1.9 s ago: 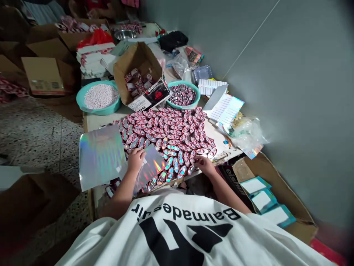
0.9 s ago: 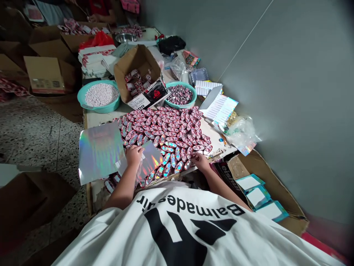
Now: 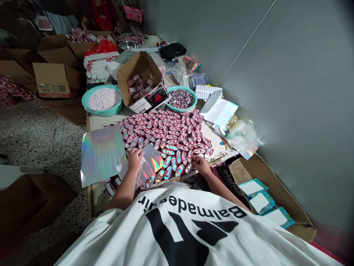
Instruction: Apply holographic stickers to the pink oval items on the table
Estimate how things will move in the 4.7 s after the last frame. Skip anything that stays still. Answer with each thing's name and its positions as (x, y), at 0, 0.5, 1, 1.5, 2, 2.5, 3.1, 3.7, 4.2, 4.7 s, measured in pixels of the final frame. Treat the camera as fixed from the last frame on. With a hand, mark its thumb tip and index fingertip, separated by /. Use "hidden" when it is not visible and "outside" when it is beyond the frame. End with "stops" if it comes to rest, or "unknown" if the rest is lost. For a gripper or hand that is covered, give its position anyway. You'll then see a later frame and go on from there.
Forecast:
left hand: (142, 151)/(143, 150) (143, 152)/(143, 151) (141, 151)/(142, 151) (140, 151)/(142, 151) (141, 151)/(142, 152) (142, 151)/(142, 151) (141, 152)/(142, 152) (146, 158)/(147, 158) (150, 165)/(152, 164) (150, 157)/(150, 157)

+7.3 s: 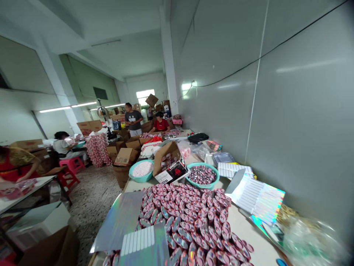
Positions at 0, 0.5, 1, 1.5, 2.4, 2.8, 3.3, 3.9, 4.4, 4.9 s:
holographic sticker: hidden hidden (191, 250) (197, 260) (198, 262) (198, 263) (199, 263) (192, 259) (191, 259) (191, 256)

